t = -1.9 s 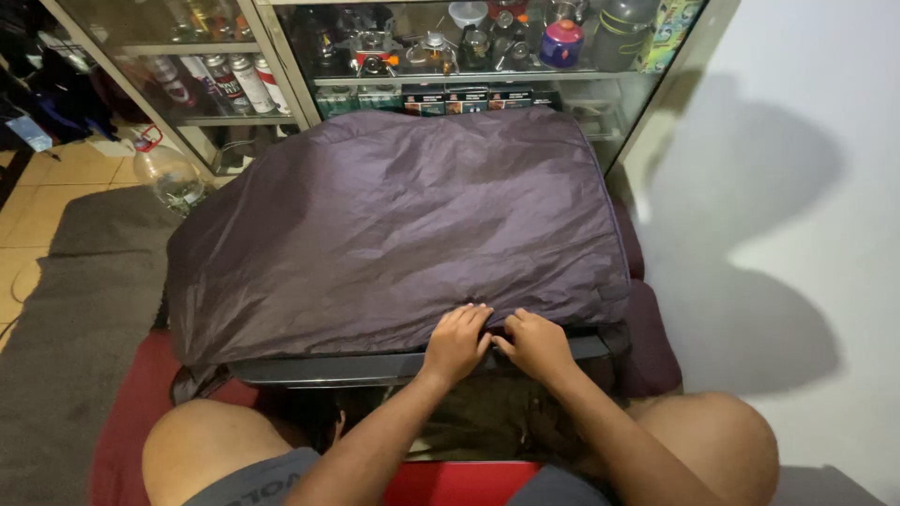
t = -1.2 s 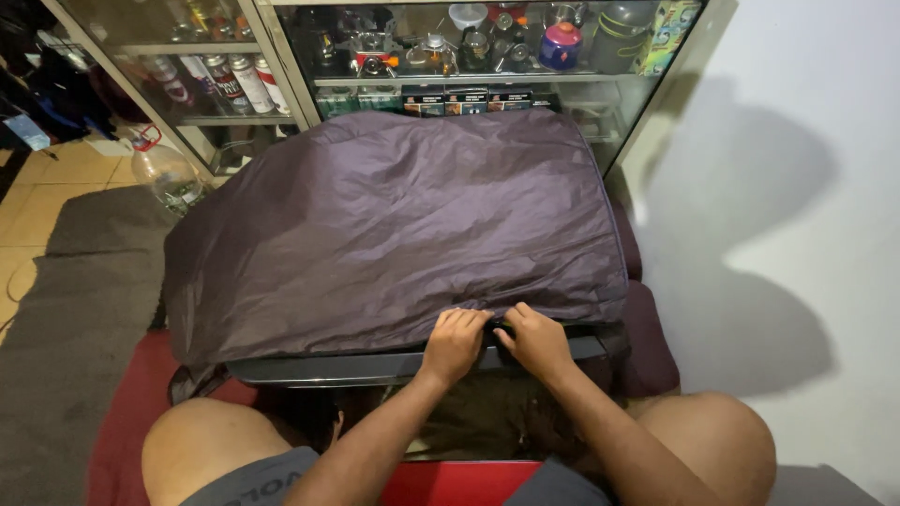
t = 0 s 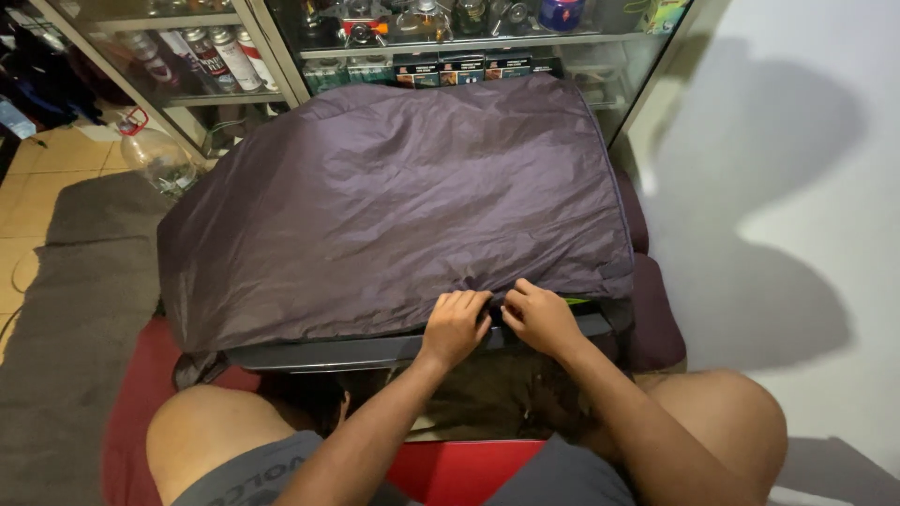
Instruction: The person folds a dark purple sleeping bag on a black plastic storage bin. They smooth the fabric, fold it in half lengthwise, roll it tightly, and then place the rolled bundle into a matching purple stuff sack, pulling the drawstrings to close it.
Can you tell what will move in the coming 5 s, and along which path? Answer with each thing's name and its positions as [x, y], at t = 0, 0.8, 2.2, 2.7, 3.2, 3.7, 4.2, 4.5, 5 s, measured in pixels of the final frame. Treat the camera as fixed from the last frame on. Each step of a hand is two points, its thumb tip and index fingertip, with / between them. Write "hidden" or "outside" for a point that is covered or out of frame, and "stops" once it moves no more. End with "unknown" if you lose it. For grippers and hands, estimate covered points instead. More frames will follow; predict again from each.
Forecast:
left hand: [488, 313]/[491, 295] [486, 308]/[490, 297] [486, 306]/[489, 297] [479, 301]/[484, 299] [491, 314]/[498, 298] [615, 301]/[636, 294] [639, 295]/[643, 289] [613, 259]/[610, 257] [608, 263]/[605, 260]
right hand: [504, 312]/[512, 310] [504, 315]/[513, 313] [613, 292]/[627, 291] [638, 283]/[649, 284] [618, 286]/[629, 264] [623, 290]/[615, 281] [607, 273]/[608, 269] [614, 273]/[612, 265] [614, 270]/[615, 273]

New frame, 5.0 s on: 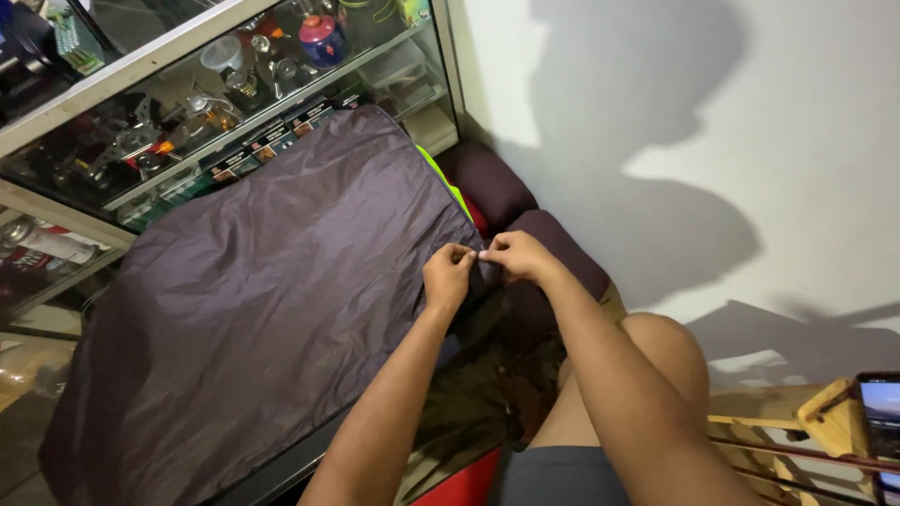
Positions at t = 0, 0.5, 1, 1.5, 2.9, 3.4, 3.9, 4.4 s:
dark purple sleeping bag: [264, 312] [267, 315] [263, 320] [262, 324] [274, 344] outside [250, 330] [245, 365]
left hand: [474, 253]/[471, 251] [459, 292]/[458, 274] [262, 457]/[240, 427] outside/[165, 491] outside outside outside outside
right hand: [482, 256]/[487, 256] [469, 266]/[484, 258] [468, 243]/[473, 217] [505, 258]/[513, 238] [578, 283]/[560, 293] outside [513, 263]/[487, 241] [513, 309]/[478, 293]

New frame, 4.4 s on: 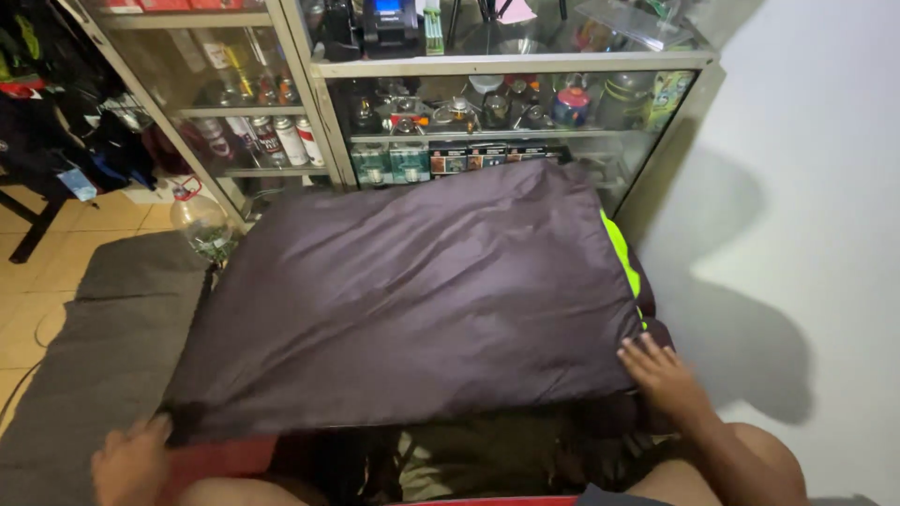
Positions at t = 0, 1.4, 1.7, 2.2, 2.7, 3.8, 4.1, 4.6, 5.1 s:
dark purple sleeping bag: [419, 302] [440, 276] [438, 265] [456, 249] [485, 254] [455, 281] [458, 276] [445, 282] [463, 276]
left hand: [154, 443]/[167, 428] [558, 213]/[551, 202] [563, 189]/[556, 183] [553, 171]/[553, 163] [623, 265]/[619, 245] [596, 247]/[540, 244] [572, 235]/[573, 226] [551, 254]/[538, 242] [590, 218]/[598, 211]
right hand: [643, 383]/[619, 353] [577, 304]/[580, 278] [577, 307]/[584, 291] [593, 291]/[600, 306] [646, 277]/[640, 305] [597, 284]/[605, 267] [620, 254]/[616, 266] [615, 277]/[622, 264] [638, 286]/[637, 274]

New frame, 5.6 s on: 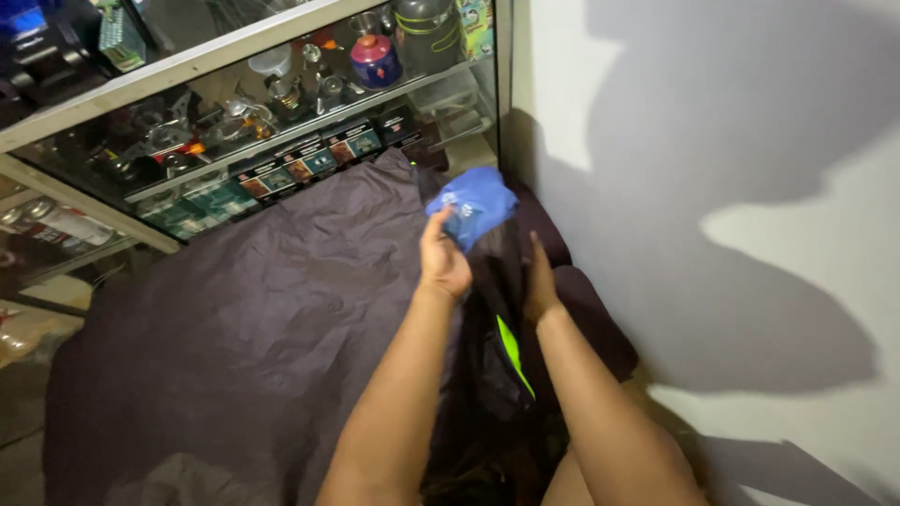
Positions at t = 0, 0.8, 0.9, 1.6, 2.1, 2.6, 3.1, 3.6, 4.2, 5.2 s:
dark purple sleeping bag: [278, 351] [285, 347] [284, 352] [262, 349] [276, 330] [276, 324] [280, 324] [276, 328] [290, 285] [275, 356]
left hand: [447, 207]/[465, 203] [429, 250]/[425, 224] [419, 240]/[426, 234] [408, 213]/[383, 199] [417, 183]/[383, 166] [410, 155]/[377, 136] [415, 215]/[422, 219] [400, 182]/[395, 160] [390, 135]/[366, 105] [412, 331]/[407, 298]
right hand: [519, 219]/[515, 243] [508, 223]/[520, 221] [489, 224]/[513, 210] [462, 342]/[476, 330] [460, 327]/[478, 332] [475, 329]/[495, 339] [485, 329]/[493, 348] [481, 378]/[513, 380] [526, 412]/[536, 394] [425, 343]/[429, 295]

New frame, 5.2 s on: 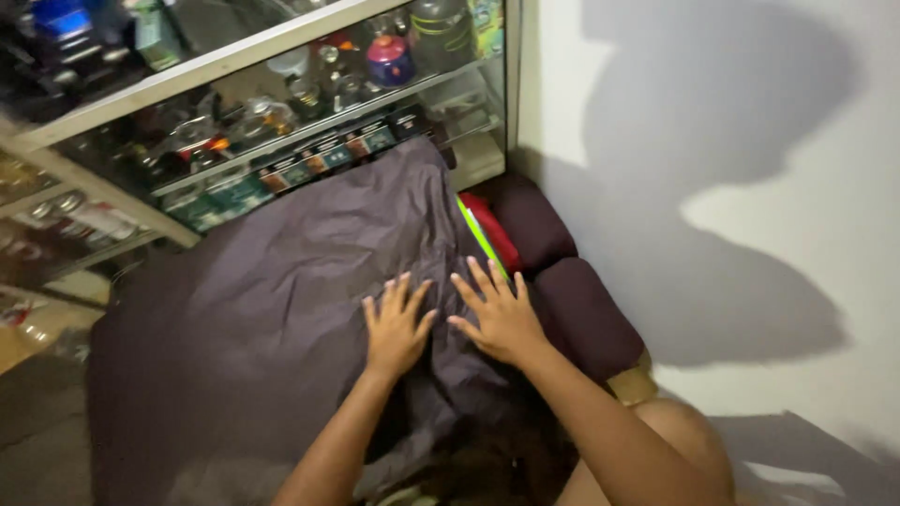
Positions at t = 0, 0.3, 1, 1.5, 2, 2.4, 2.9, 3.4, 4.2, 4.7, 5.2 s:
dark purple sleeping bag: [309, 335] [293, 353] [299, 362] [275, 389] [241, 442] [278, 393] [159, 456] [263, 397] [271, 371] [281, 386] [266, 390]
left hand: [434, 313]/[429, 282] [246, 420]/[208, 394] outside outside outside outside outside outside outside/[269, 501] outside outside
right hand: [451, 320]/[454, 276] [464, 320]/[473, 277] [430, 360]/[437, 317] [430, 360]/[444, 323] outside outside outside [413, 420]/[409, 374] [437, 368]/[458, 339] [419, 331]/[430, 329] [486, 292]/[488, 291]

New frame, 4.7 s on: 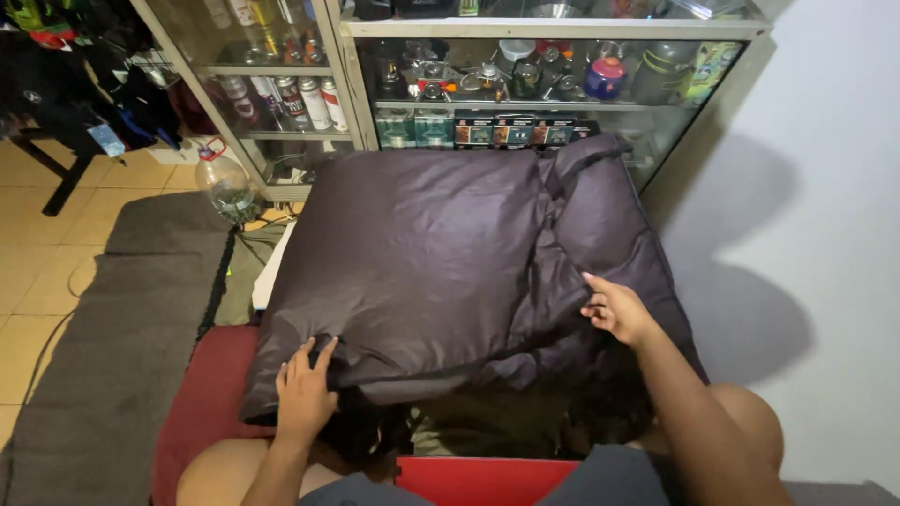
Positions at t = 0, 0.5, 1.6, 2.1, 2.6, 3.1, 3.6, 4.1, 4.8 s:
dark purple sleeping bag: [464, 274] [473, 266] [467, 279] [458, 274] [455, 283] [457, 121] [477, 207] [477, 234] [471, 239]
left hand: [326, 398]/[334, 340] [325, 390]/[328, 345] [225, 413]/[225, 393] [244, 401]/[237, 400] [197, 415]/[193, 408] [178, 49]/[180, 38] [255, 286]/[251, 276] [266, 312]/[260, 305] [239, 341]/[244, 333]
right hand: [586, 279]/[586, 284] [689, 258]/[685, 260] [678, 340]/[678, 354] [655, 363]/[656, 369] [676, 360]/[670, 374] [739, 99]/[736, 88] [704, 256]/[697, 272] [702, 286]/[705, 292] [694, 303]/[701, 309]

